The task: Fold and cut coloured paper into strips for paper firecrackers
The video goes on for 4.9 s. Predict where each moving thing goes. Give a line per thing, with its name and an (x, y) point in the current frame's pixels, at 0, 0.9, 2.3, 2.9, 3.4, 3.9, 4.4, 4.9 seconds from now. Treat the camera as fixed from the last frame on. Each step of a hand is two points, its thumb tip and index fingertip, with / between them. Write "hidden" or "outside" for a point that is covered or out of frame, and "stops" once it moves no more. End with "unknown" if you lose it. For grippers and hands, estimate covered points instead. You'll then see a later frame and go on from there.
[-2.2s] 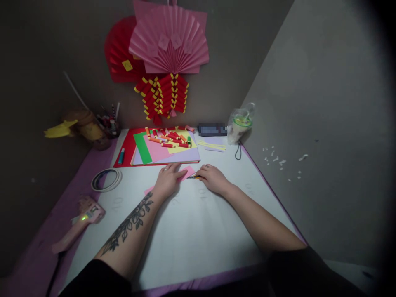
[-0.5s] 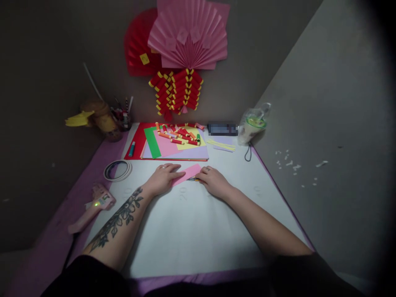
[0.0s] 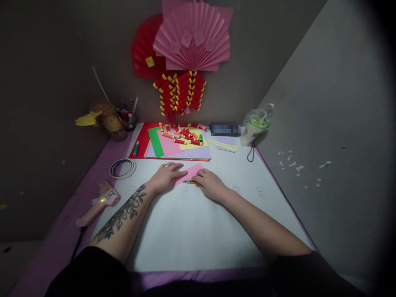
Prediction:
yellow craft knife: (195, 182) (167, 202) (247, 162) stops
pink paper strip: (187, 175) (187, 175) (189, 175) (190, 175) (187, 177) (188, 178) (190, 182) (190, 183)
left hand: (177, 175)/(188, 173) (178, 177)/(187, 174) (178, 181)/(182, 170) (179, 180)/(182, 172) (179, 180)/(184, 174) (179, 180)/(184, 174) (179, 180)/(184, 179) (176, 180)/(180, 181)
right hand: (195, 183)/(191, 182) (172, 201)/(170, 202) (204, 170)/(203, 159) (208, 164)/(207, 164) (199, 175)/(193, 171) (198, 177)/(193, 174) (201, 174)/(201, 176) (200, 174)/(200, 168)

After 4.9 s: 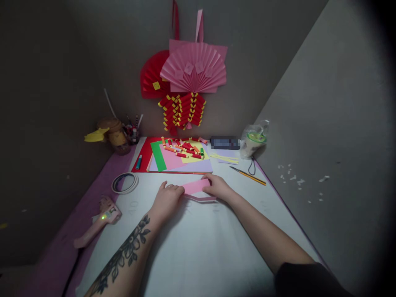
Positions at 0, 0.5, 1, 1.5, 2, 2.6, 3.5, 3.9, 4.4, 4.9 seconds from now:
pink paper strip: (194, 198) (187, 192) (189, 190) (178, 194) (179, 192) (191, 190) (196, 192) (192, 206) (192, 209) (198, 212)
pink paper strip: (193, 187) (196, 172) (199, 157) stops
teal glue tube: (139, 163) (139, 163) (139, 163) (140, 159) (162, 160) (190, 177) (193, 184) (196, 181) (199, 175) (203, 174)
left hand: (180, 195)/(183, 196) (177, 191)/(180, 195) (178, 190)/(180, 193) (152, 169)/(147, 166) (163, 165)/(161, 163) (186, 180)/(187, 175) (198, 188)/(196, 184) (203, 186)/(202, 185) (203, 188)/(202, 183) (204, 189)/(205, 187)

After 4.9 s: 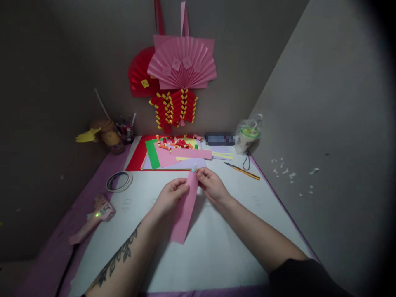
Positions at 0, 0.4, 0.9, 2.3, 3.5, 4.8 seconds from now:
pink paper strip: (186, 207) (193, 215) (203, 218) (194, 209) (193, 205) (190, 213)
teal glue tube: (194, 171) (197, 173) (196, 172) (191, 170) (200, 169) (196, 180)
left hand: (191, 185)/(194, 183) (196, 191)/(197, 195) (191, 182)/(197, 188) (192, 185)/(190, 189) (193, 184)/(195, 184) (196, 193)/(198, 197)
right hand: (198, 173)/(198, 178) (201, 178)/(199, 179) (197, 174)/(201, 178) (196, 176)/(198, 180) (198, 175)/(193, 173) (194, 189)/(191, 185)

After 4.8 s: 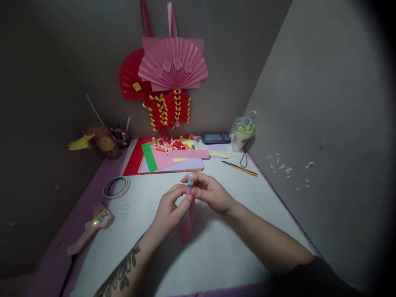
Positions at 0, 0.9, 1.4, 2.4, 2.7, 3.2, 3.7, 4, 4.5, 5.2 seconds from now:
pink paper strip: (187, 216) (196, 201) (186, 212) (180, 230) (182, 216) (189, 196) (154, 216) (187, 200) (184, 193) (185, 190)
teal glue tube: (191, 182) (211, 168) (193, 178) (191, 189) (195, 182) (180, 163) (161, 156) (152, 152) (156, 154) (156, 154)
left hand: (192, 195)/(195, 198) (192, 207)/(190, 195) (188, 192)/(192, 188) (191, 189)/(196, 196) (191, 191)/(196, 193) (184, 196)/(183, 200) (183, 200)/(185, 199) (182, 200)/(182, 200) (179, 188)/(179, 198) (168, 183)/(173, 181)
right hand: (190, 191)/(187, 187) (207, 174)/(204, 171) (190, 188)/(195, 187) (193, 181)/(191, 183) (197, 171)/(197, 173) (183, 168)/(189, 165) unknown

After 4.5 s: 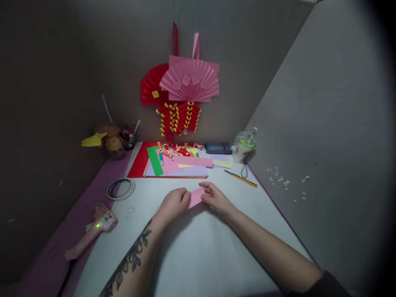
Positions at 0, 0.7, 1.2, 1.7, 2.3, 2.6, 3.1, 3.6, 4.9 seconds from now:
pink paper strip: (194, 197) (195, 195) (198, 204) (194, 209) (197, 203) (193, 206) (198, 191) (200, 198) (189, 180)
left hand: (190, 192)/(188, 202) (178, 187)/(182, 185) (194, 202)/(197, 199) (197, 192)/(196, 195) (194, 187)/(195, 191) (193, 190)/(192, 195) (195, 194)/(194, 199) (199, 196)/(198, 201) (190, 186)/(190, 191)
right hand: (201, 194)/(201, 188) (212, 208)/(207, 211) (213, 205)/(209, 207) (202, 188)/(203, 186) (205, 191)/(200, 192) (204, 190)/(200, 188) (203, 184)/(205, 189) (201, 188)/(203, 195) (196, 194)/(199, 192)

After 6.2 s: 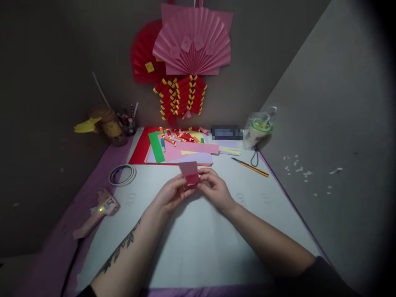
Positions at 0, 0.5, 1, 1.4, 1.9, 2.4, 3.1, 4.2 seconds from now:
pink paper strip: (191, 174) (198, 192) (188, 174) (180, 173) (191, 171) (193, 175) (203, 183) (204, 189)
pink paper strip: (199, 148) (199, 148) (199, 148) (199, 148) (199, 148) (198, 143) (208, 177) (202, 181)
left hand: (191, 180)/(194, 173) (195, 181)/(194, 178) (189, 175)/(186, 182) (193, 179)/(190, 177) (171, 169)/(168, 167) (178, 174)/(178, 171) (183, 177)/(185, 174) (184, 177)/(183, 169)
right hand: (198, 183)/(198, 184) (198, 183)/(201, 185) (195, 188)/(198, 191) (193, 190)/(195, 188) (211, 169)/(209, 164) (217, 146)/(217, 146) (228, 180)/(229, 182) (225, 184)/(226, 184)

